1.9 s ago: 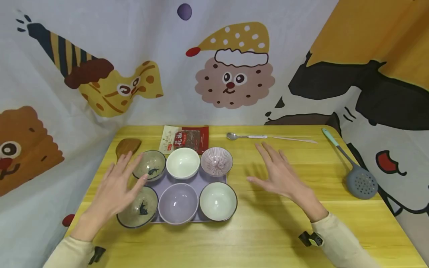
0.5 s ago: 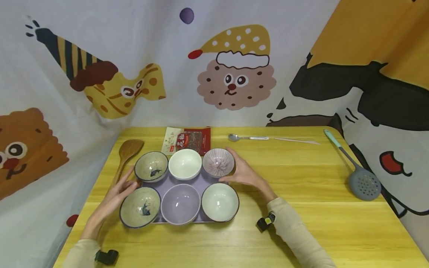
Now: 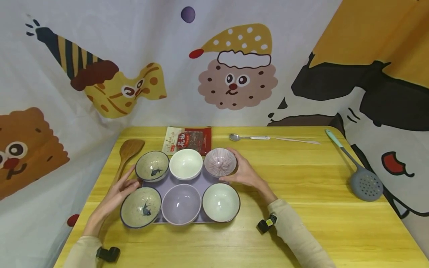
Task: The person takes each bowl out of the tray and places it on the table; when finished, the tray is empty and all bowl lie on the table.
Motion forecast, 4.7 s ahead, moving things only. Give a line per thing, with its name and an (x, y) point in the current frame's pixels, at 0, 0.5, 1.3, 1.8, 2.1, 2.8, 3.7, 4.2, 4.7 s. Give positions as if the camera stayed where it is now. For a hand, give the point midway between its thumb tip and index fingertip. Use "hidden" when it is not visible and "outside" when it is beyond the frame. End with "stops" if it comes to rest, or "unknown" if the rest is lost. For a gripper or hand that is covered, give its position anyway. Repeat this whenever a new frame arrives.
pink striped bowl: (220, 163) (230, 159) (260, 160) (280, 160) (294, 161) (314, 158) (324, 155) stops
small beige fish-pattern bowl: (152, 167) (153, 166) (166, 172) stops
left hand: (135, 174) (136, 171) (150, 169) (147, 172) stops
right hand: (225, 164) (235, 161) (265, 162) (286, 163) (299, 165) (320, 161) (331, 157) (336, 156) (305, 149)

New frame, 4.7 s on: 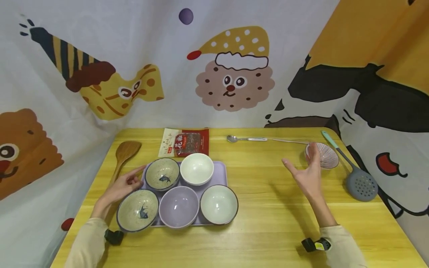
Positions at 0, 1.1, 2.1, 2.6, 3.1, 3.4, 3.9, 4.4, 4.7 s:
white bowl with dark rim: (219, 205) (219, 205) (219, 205) (219, 205) (219, 204) (220, 204) (229, 195) (249, 182) (262, 179)
right hand: (302, 151) (225, 154) (217, 185) (219, 207) (221, 207) (222, 206) (231, 196) (251, 184) (265, 181)

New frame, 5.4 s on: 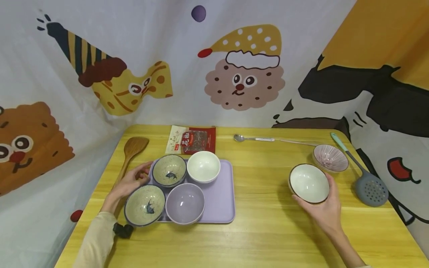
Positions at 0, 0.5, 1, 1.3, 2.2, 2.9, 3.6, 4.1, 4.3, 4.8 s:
white bowl with dark rim: (309, 184) (333, 191) (342, 195) (345, 195) (349, 191) stops
right hand: (312, 186) (336, 192) (346, 197) (351, 197) (356, 194) (352, 185) (278, 161) (235, 161) (226, 162) (211, 167)

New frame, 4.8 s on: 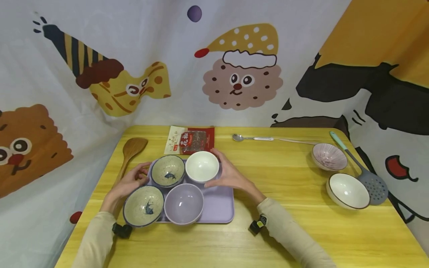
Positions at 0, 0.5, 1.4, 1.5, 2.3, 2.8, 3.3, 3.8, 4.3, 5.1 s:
small plain white bowl: (202, 167) (201, 167) (222, 159) (226, 158) (268, 151) (285, 153) (293, 154) stops
right hand: (209, 167) (206, 168) (226, 160) (230, 158) (271, 152) (289, 155) (297, 156) (298, 155) (293, 155) (251, 163)

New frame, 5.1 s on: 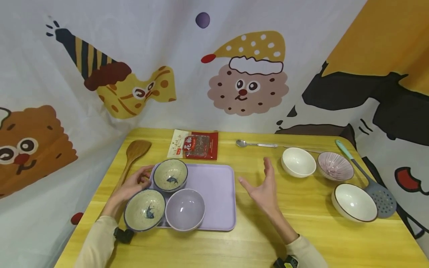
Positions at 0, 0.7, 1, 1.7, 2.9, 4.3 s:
purple bowl: (185, 210) (185, 210) (185, 210) (185, 209) (228, 188) (301, 192)
right hand: (255, 169) (208, 189) (191, 205) (187, 211) (231, 190) (305, 193)

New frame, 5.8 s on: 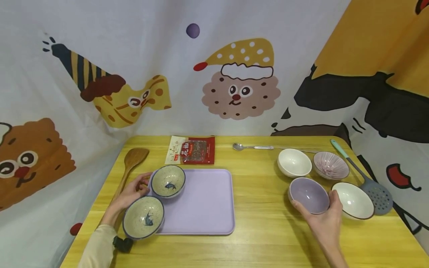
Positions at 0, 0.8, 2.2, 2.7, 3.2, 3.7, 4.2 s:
small beige fish-pattern bowl: (168, 182) (168, 182) (168, 181) (168, 181) (185, 172) (213, 161) (237, 156)
right hand: (317, 198) (270, 171) (175, 180) (171, 182) (188, 172) (217, 162) (240, 157)

